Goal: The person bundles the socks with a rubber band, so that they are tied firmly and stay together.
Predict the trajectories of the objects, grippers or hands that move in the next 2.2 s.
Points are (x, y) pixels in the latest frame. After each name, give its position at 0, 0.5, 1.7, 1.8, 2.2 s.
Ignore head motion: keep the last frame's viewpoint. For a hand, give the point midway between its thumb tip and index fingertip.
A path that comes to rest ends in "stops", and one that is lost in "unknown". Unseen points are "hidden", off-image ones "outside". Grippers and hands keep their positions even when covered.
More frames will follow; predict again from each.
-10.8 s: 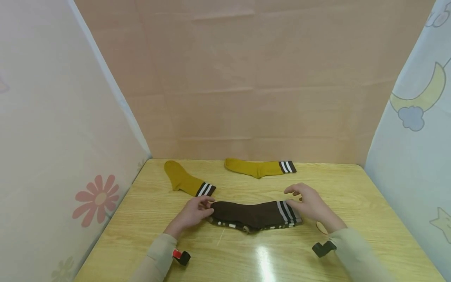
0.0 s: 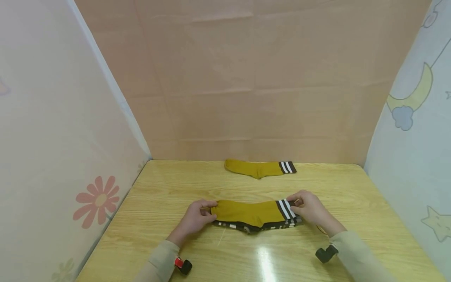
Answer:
left hand: (220, 213) (220, 215) (219, 206) (218, 201) (222, 185)
right hand: (293, 208) (292, 207) (294, 193) (294, 190) (295, 180)

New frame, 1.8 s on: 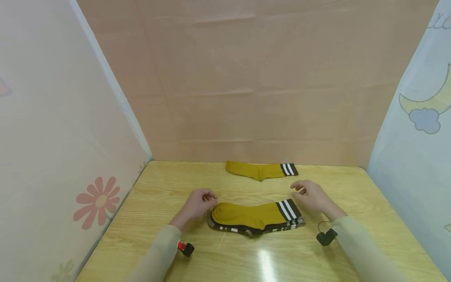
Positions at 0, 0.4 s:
left hand: (220, 203) (223, 187)
right hand: (296, 193) (297, 183)

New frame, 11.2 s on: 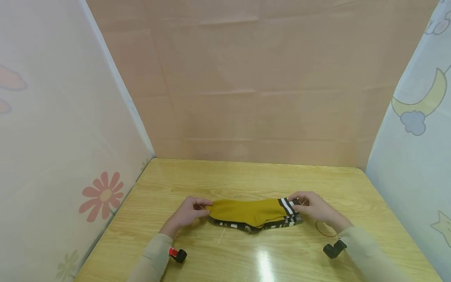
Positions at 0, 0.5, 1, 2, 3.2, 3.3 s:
left hand: (214, 211) (214, 214) (215, 214) (214, 214) (242, 197) (248, 199)
right hand: (294, 206) (293, 209) (292, 208) (291, 207) (303, 204) (307, 205)

